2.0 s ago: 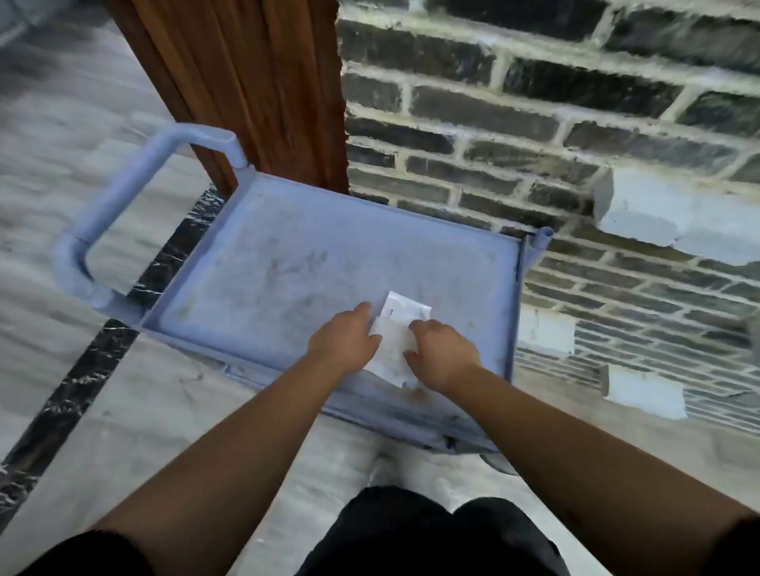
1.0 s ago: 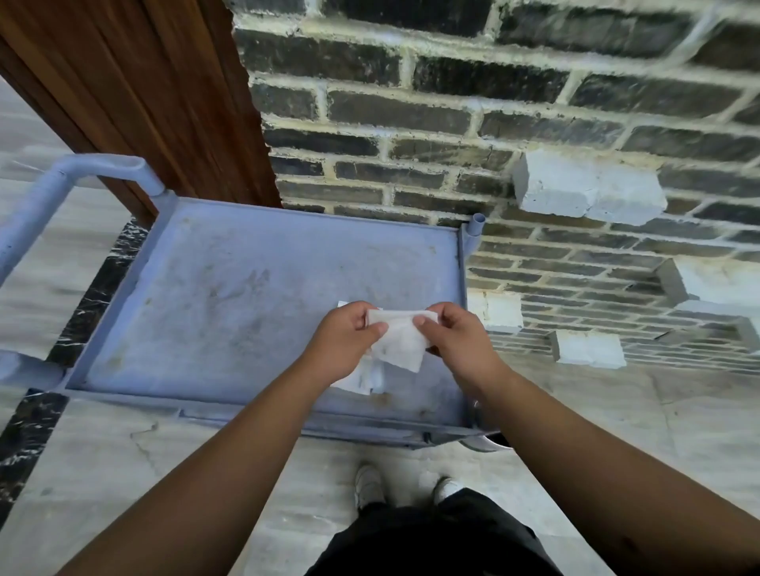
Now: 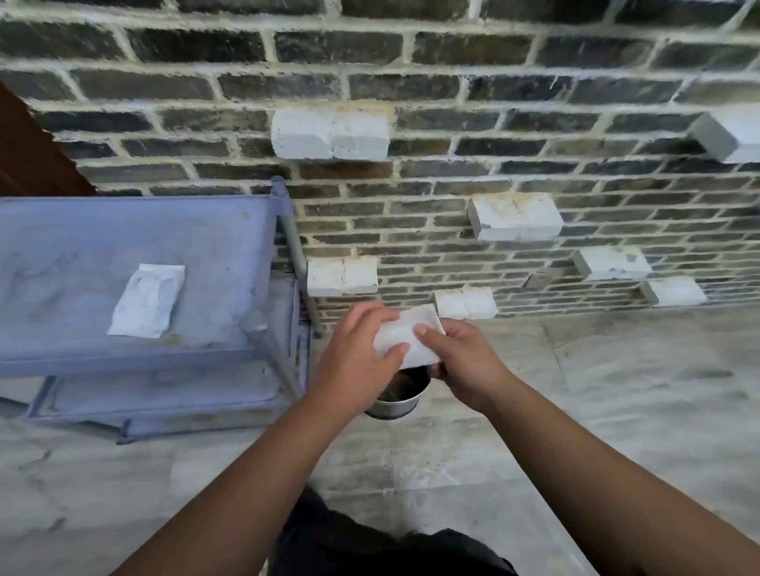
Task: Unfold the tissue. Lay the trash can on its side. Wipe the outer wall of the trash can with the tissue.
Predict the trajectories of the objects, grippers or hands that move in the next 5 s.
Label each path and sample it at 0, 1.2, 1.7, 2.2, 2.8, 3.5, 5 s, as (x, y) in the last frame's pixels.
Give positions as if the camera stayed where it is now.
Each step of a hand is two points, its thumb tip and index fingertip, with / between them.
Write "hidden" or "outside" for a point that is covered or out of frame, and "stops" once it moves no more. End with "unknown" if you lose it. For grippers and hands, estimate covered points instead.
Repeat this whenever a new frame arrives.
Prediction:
white tissue: (410, 334) (406, 427) (402, 418) (424, 408) (432, 387) (412, 387) (389, 443)
black trash can with silver rim: (398, 392) (398, 392) (398, 392) (393, 390) (395, 439) (393, 437) (388, 438)
left hand: (407, 343)/(402, 317) (394, 418)/(398, 417) (388, 418)/(388, 416) (393, 409)/(389, 400) (386, 410)/(377, 408) (379, 401)/(375, 403) (387, 478)/(384, 453)
right hand: (417, 327)/(410, 341) (426, 432)/(425, 430) (415, 412)/(415, 412) (429, 403)/(428, 403) (441, 386)/(437, 379) (416, 388)/(414, 380) (393, 433)/(389, 442)

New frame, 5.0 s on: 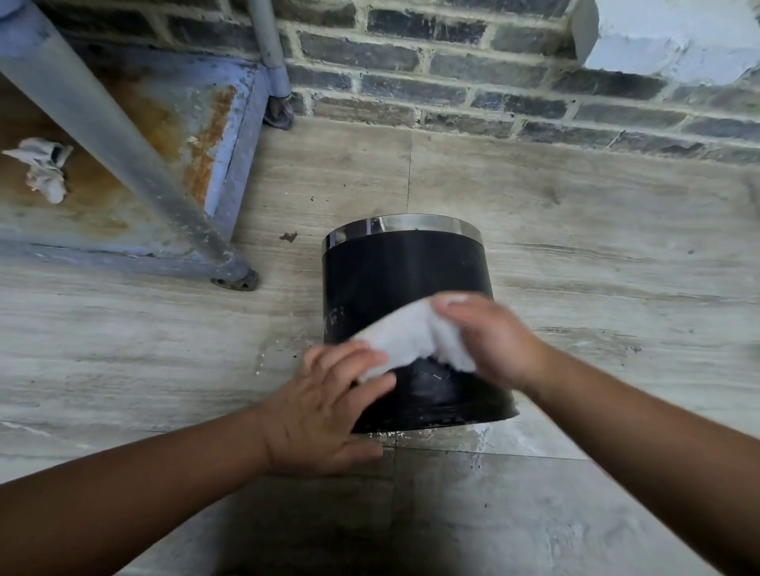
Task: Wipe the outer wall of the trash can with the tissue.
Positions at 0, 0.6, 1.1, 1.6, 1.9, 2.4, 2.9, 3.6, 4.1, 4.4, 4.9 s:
white tissue: (412, 336) (461, 256) (406, 375) (533, 280) (466, 280) (425, 430) (476, 345) (434, 353) (385, 207) (350, 287) (310, 402)
black trash can with silver rim: (411, 321) (423, 326) (414, 324) (410, 328) (410, 328) (395, 323) (397, 326) (382, 328) (355, 331) (351, 332) (342, 332)
left hand: (388, 437)/(391, 364) (398, 276)/(407, 243) (379, 278)/(394, 245) (390, 294)/(382, 244) (409, 286)/(386, 238) (373, 291)/(352, 241) (371, 292)/(348, 241) (326, 271)/(318, 246) (325, 278)/(323, 231) (312, 273)/(315, 233) (305, 288)/(293, 237)
right hand: (432, 308)/(415, 332) (451, 297)/(435, 267) (424, 417)/(401, 407) (552, 256)/(526, 249) (461, 321)/(448, 293) (448, 418)/(434, 440) (471, 304)/(459, 320) (466, 308)/(453, 341) (399, 248)/(376, 230) (357, 342)/(335, 317) (348, 444)/(318, 433)

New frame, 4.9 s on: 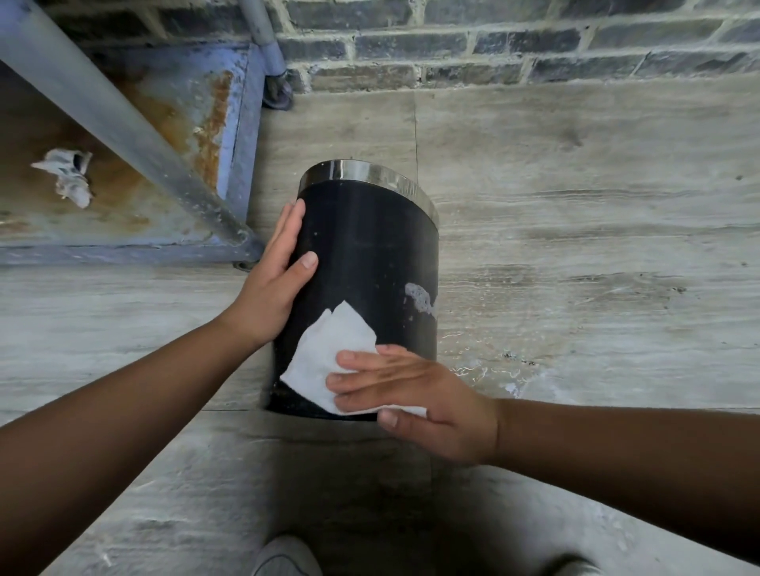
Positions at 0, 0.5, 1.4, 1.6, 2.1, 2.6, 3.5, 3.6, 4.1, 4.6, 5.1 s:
white tissue: (334, 359) (488, 261) (491, 275) (455, 252) (356, 340) (479, 363) (411, 349) (407, 388) (481, 369) (516, 322) (431, 389)
black trash can with silver rim: (359, 291) (360, 298) (403, 292) (408, 290) (411, 289) (401, 292) (390, 292) (389, 293) (393, 294) (401, 294) (370, 292)
left hand: (317, 250)/(301, 203) (309, 264)/(290, 229) (329, 266)/(328, 247) (340, 266)/(343, 245) (336, 252)/(343, 250) (351, 263)/(333, 228) (346, 279)/(328, 238) (344, 279)/(326, 237) (357, 274)/(335, 229) (459, 221)/(455, 191) (378, 233)/(371, 183)
right hand: (374, 396)/(345, 387) (508, 227)/(476, 233) (469, 285)/(476, 258) (427, 286)/(420, 247) (349, 375)/(330, 366) (443, 351)/(430, 326) (404, 347)/(375, 308) (399, 391)/(365, 358) (434, 366)/(413, 358) (510, 322)/(508, 313) (445, 396)/(422, 347)

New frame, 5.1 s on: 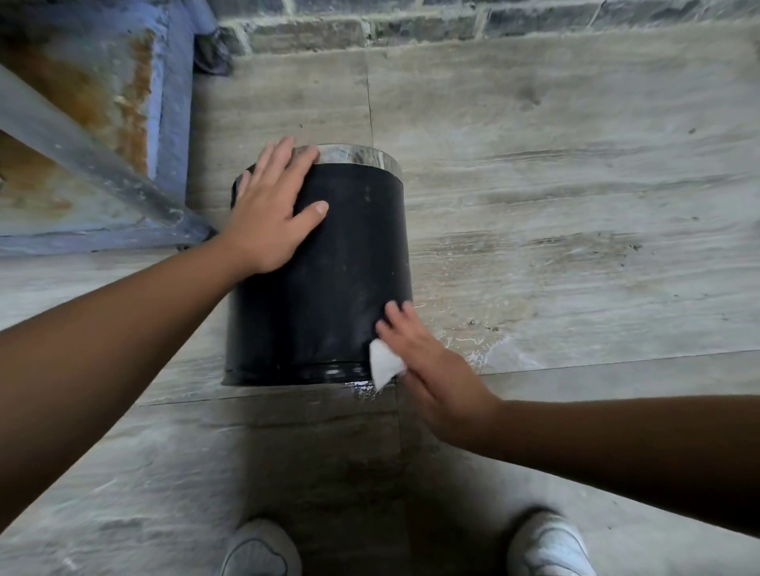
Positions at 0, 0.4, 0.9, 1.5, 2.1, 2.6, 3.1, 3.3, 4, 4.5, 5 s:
white tissue: (386, 362) (427, 381) (478, 376) (522, 276) (501, 219) (405, 230) (361, 440) (438, 308) (303, 297) (365, 373) (417, 294)
black trash can with silver rim: (321, 267) (330, 277) (357, 277) (390, 270) (413, 254) (413, 250) (394, 249) (350, 261) (337, 271) (337, 282) (330, 282)
left hand: (322, 203)/(313, 148) (359, 173)/(337, 166) (438, 207)/(431, 187) (408, 67)/(372, 132) (411, 145)/(426, 121) (417, 121)/(440, 120) (364, 148)/(374, 103) (300, 175)/(283, 125) (277, 191)/(263, 159) (278, 209)/(270, 172) (273, 217)/(263, 179)
right hand: (402, 368)/(375, 320) (425, 363)/(398, 359) (472, 358)/(459, 366) (519, 258)/(517, 264) (486, 239)/(493, 213) (405, 260)/(398, 197) (381, 405)/(349, 398) (441, 300)/(430, 273) (332, 295)/(299, 280) (370, 353)/(344, 342) (408, 290)/(412, 300)

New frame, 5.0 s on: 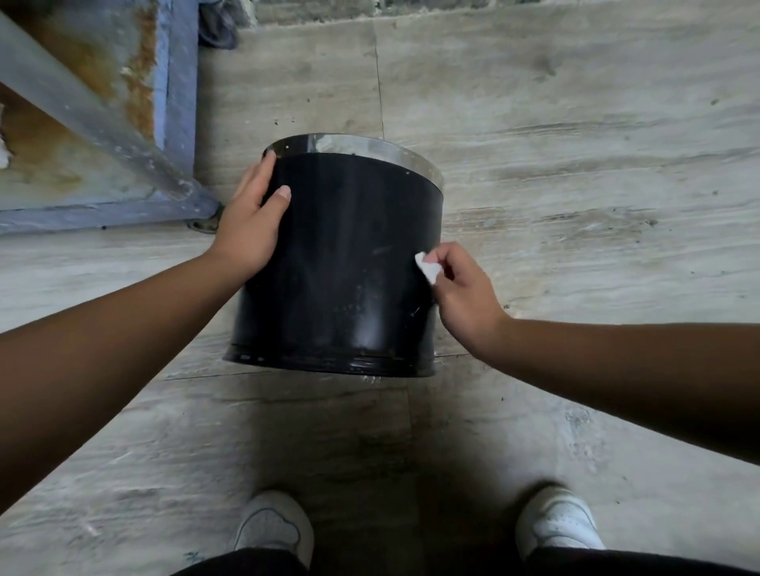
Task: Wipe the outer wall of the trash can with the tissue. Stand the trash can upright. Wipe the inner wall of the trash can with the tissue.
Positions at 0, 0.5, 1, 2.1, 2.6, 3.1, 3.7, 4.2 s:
white tissue: (429, 267) (417, 439) (479, 334) (501, 20) (489, 15) (471, 39) (455, 71) (493, 76)
black trash can with silver rim: (341, 257) (345, 258) (333, 286) (371, 99) (379, 99) (394, 75) (392, 68) (410, 75)
left hand: (283, 189)/(272, 150) (318, 183)/(309, 139) (372, 200)/(354, 166) (456, 113)/(458, 95) (297, 156)/(293, 143) (400, 129)/(370, 140) (329, 89)/(328, 86) (439, 95)/(422, 112)
right hand: (420, 263)/(424, 272) (411, 419)/(388, 422) (471, 324)/(462, 320) (494, 71)/(491, 21) (496, 46)/(487, 26) (488, 70)/(481, 44) (468, 99)/(459, 81) (500, 110)/(501, 88)

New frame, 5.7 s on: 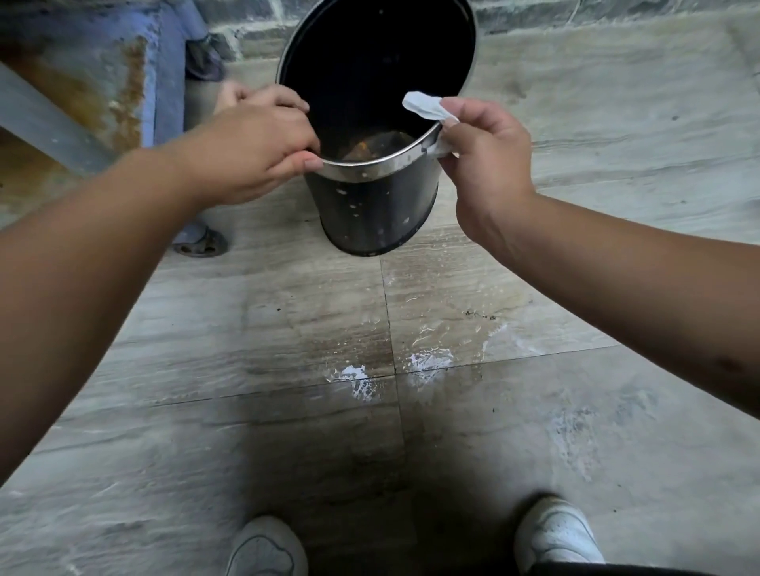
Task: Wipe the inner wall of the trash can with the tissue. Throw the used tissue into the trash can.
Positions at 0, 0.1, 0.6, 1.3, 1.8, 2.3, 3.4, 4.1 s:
white tissue: (429, 110) (429, 106) (413, 163) (421, 197) (373, 219) (393, 254) (328, 132) (329, 160)
black trash can with silver rim: (376, 120) (376, 118) (368, 109) (353, 130) (350, 138) (350, 139) (341, 123) (342, 142)
left hand: (319, 154)/(313, 159) (331, 152)/(312, 157) (403, 139)/(383, 160) (335, 147)/(322, 163) (341, 151)/(324, 170) (324, 173)/(325, 152) (321, 202)/(319, 182) (314, 238)/(315, 169)
right hand: (443, 144)/(435, 116) (442, 140)/(437, 114) (382, 203)/(396, 194) (418, 219)/(418, 198) (371, 230)/(391, 222) (391, 266)/(411, 259) (326, 145)/(328, 116) (393, 120)/(380, 70)

